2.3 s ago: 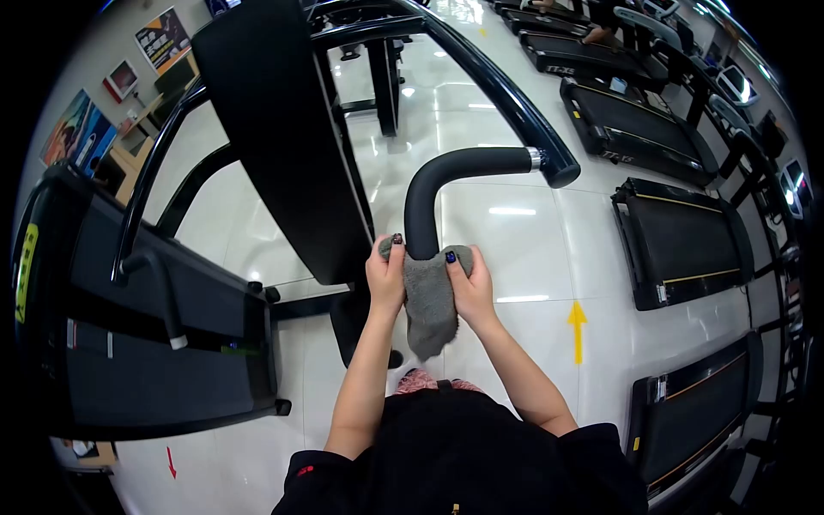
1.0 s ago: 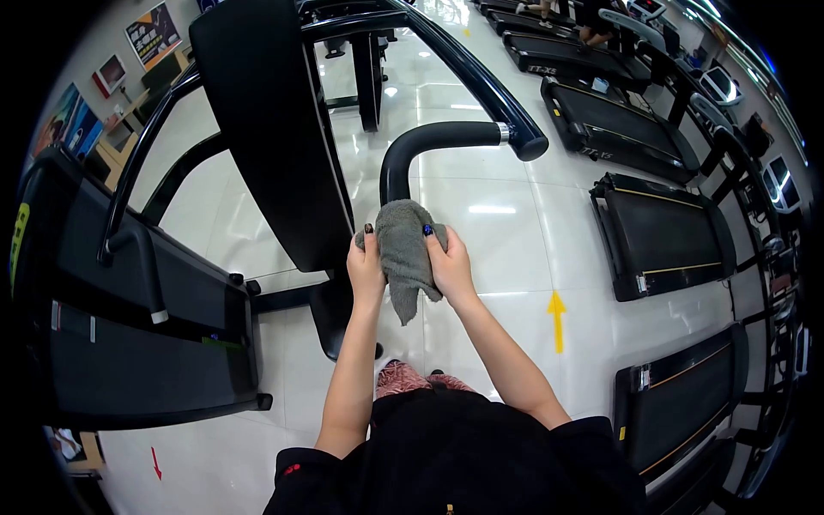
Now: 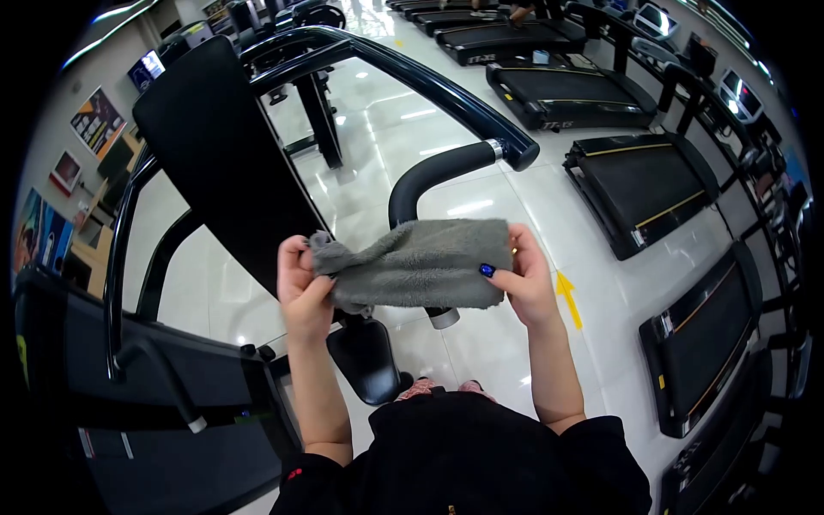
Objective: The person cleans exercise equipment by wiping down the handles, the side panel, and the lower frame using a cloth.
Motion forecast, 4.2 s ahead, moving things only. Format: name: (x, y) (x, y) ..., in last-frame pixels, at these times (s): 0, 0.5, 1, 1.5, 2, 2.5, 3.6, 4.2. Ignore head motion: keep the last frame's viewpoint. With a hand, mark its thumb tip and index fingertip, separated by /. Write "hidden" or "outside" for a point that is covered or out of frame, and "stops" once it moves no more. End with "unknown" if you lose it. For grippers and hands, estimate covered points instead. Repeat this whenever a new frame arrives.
gray cloth: (412, 264) (421, 269) (430, 275) (440, 282) (423, 270) (427, 293) (418, 285) (409, 288)
left hand: (331, 279)/(307, 240) (374, 253)/(370, 226) (403, 280)/(395, 269) (407, 252)/(435, 248) (411, 259)/(435, 254) (406, 292)/(426, 286) (393, 259)/(420, 260) (375, 267)/(372, 262)
right hand: (494, 270)/(497, 229) (479, 268)/(500, 235) (443, 283)/(456, 270) (459, 297)/(479, 271) (420, 289)/(442, 249) (448, 308)/(445, 291) (435, 271)/(438, 246) (456, 281)/(464, 267)

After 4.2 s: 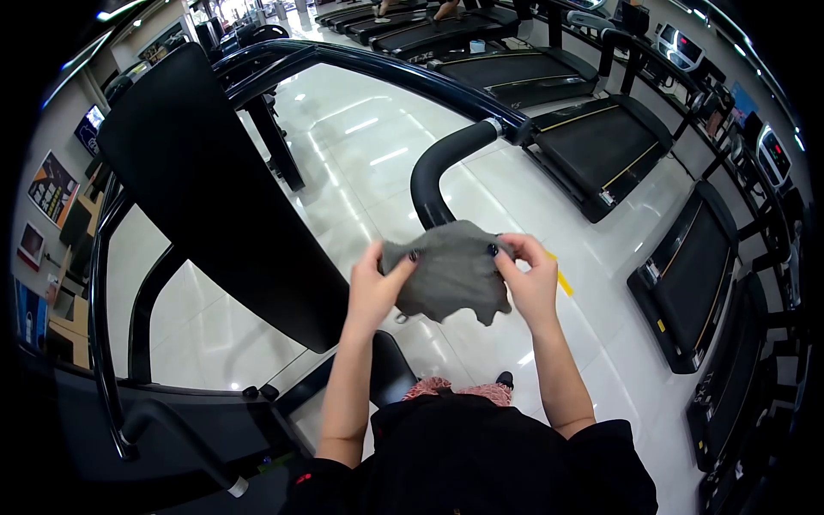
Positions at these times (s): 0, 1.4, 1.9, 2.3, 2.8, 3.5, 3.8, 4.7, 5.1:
gray cloth: (451, 270) (449, 181) (456, 178) (453, 184) (475, 186) (473, 172) (468, 172) (462, 175) (457, 174)
left hand: (411, 256)/(402, 254) (457, 128)/(458, 142) (459, 128)/(462, 147) (450, 133)/(439, 149) (453, 167)/(445, 140) (456, 172)/(442, 161) (460, 174)/(452, 172) (462, 161)/(449, 164) (461, 162)/(444, 159)
right hand: (498, 252)/(500, 238) (473, 138)/(468, 119) (449, 126)/(462, 140) (460, 124)/(465, 133) (478, 164)/(464, 124) (486, 154)/(468, 149) (491, 155)/(474, 161) (492, 155)/(476, 156) (488, 155)/(472, 152)

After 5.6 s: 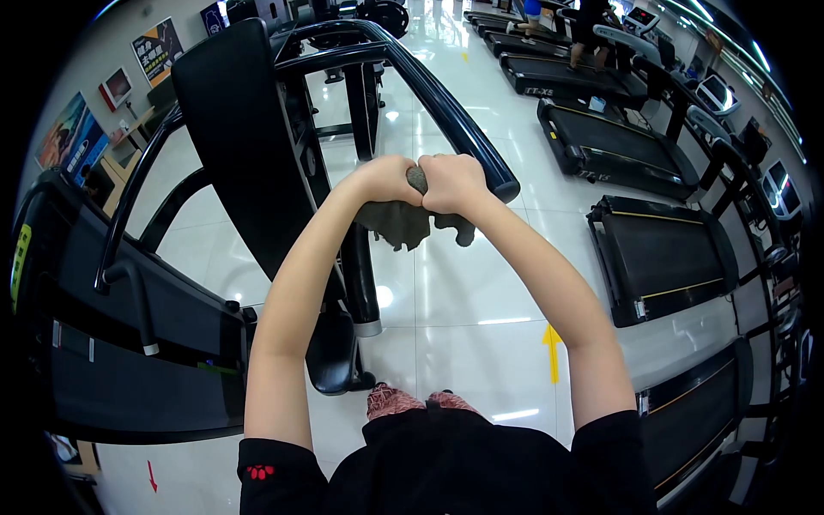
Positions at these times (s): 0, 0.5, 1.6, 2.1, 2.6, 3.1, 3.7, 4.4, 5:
gray cloth: (412, 212) (417, 216) (402, 216) (403, 201) (378, 219) (379, 231) (367, 239) (364, 305) (350, 370)
left hand: (417, 206)/(411, 186) (420, 205)/(408, 177) (409, 206)/(399, 190) (396, 208)/(386, 195) (369, 231)/(358, 209) (363, 251)/(355, 236) (367, 289)/(346, 275) (386, 361)/(372, 350) (353, 412)/(344, 397)

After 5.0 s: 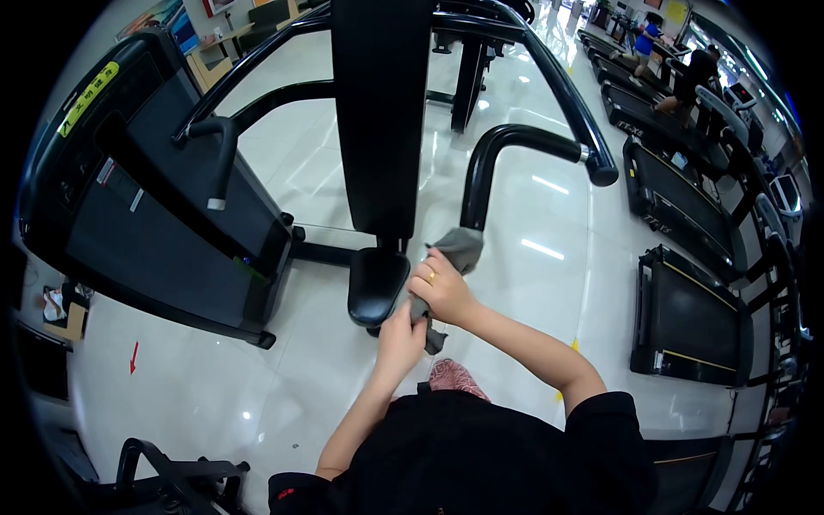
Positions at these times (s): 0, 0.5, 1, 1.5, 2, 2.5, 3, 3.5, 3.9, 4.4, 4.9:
gray cloth: (435, 277) (264, 376) (206, 375) (188, 260) (195, 204) (202, 189) (213, 173) (218, 190) (216, 174) (225, 182) (216, 186)
left hand: (424, 317)/(419, 301) (259, 382)/(254, 365) (196, 369)/(194, 361) (177, 266)/(173, 251) (179, 203)/(185, 193) (183, 189)/(190, 174) (193, 144)/(194, 134) (221, 170)/(224, 158) (202, 135)/(212, 125) (232, 155)/(239, 146) (208, 192)/(231, 171)
right hand: (415, 293)/(416, 289) (266, 362)/(251, 351) (216, 383)/(195, 354) (196, 277)/(189, 241) (216, 202)/(217, 195) (218, 187)/(223, 170) (230, 142)/(236, 135) (217, 197)/(239, 183) (217, 196)/(252, 184) (211, 197)/(231, 189) (215, 197)/(230, 187)

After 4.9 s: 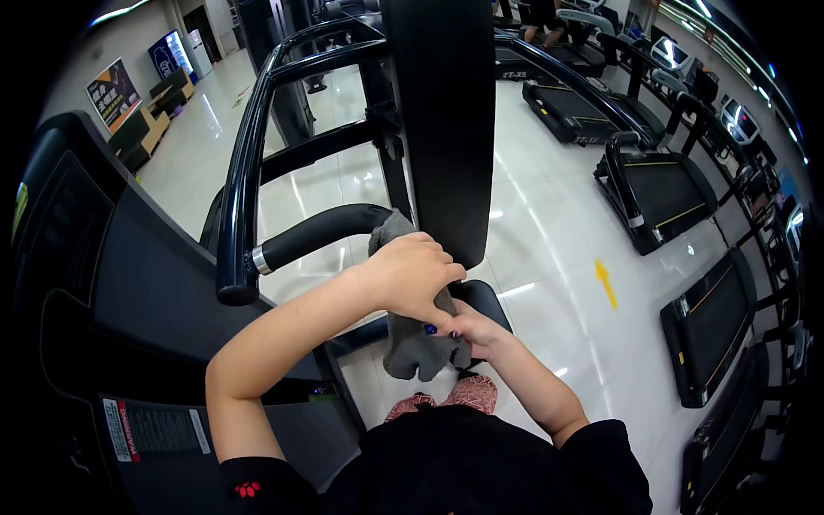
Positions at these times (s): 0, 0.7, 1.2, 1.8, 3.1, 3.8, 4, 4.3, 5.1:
gray cloth: (415, 315) (420, 295) (423, 292) (403, 263) (366, 260) (289, 249) (293, 263) (324, 252) (325, 264)
left hand: (449, 326)/(458, 276) (430, 280)/(434, 276) (425, 265)/(441, 256) (381, 228)/(403, 204) (345, 227)/(324, 189) (237, 221)/(215, 199) (248, 255)/(216, 214) (316, 262)/(301, 217) (301, 263)/(308, 244)
right hand: (432, 328)/(418, 305) (422, 326)/(418, 296) (413, 310)/(427, 264) (390, 266)/(413, 190) (367, 245)/(359, 168) (333, 243)/(325, 166) (325, 218)/(297, 175) (342, 245)/(303, 178) (349, 245)/(342, 234)

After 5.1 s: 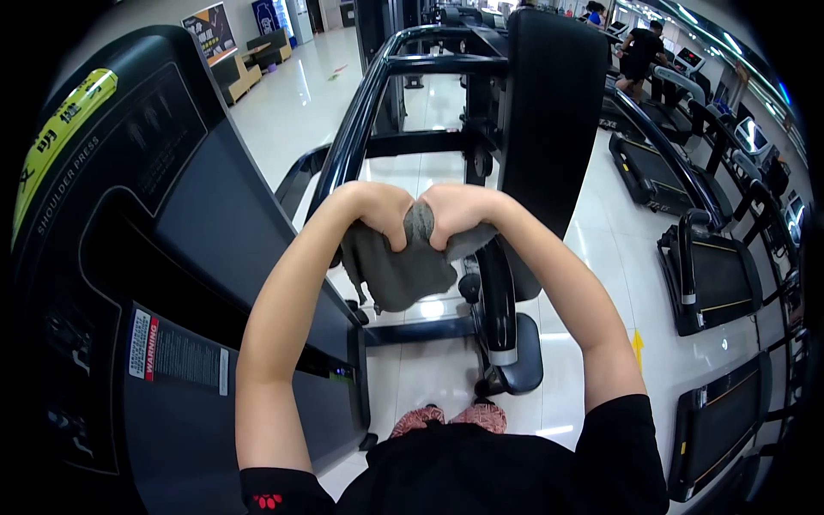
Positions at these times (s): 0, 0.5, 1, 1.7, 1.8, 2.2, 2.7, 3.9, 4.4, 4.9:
gray cloth: (412, 255) (412, 250) (414, 248) (419, 243) (420, 242) (423, 233) (431, 232) (423, 234) (444, 240) (423, 230)
left hand: (390, 246)/(400, 231) (404, 252)/(403, 243) (407, 249)/(404, 227) (411, 246)/(402, 212) (412, 245)/(402, 213) (409, 235)/(402, 218) (415, 235)/(417, 211) (469, 251)/(490, 232) (465, 291)/(461, 254) (458, 220)/(463, 213)
right hand: (442, 244)/(436, 232) (436, 238)/(427, 241) (433, 241)/(429, 228) (434, 244)/(432, 214) (433, 245)/(431, 212) (434, 244)/(439, 209) (447, 244)/(458, 213) (491, 240)/(499, 207) (486, 257)/(503, 211) (460, 220)/(454, 200)

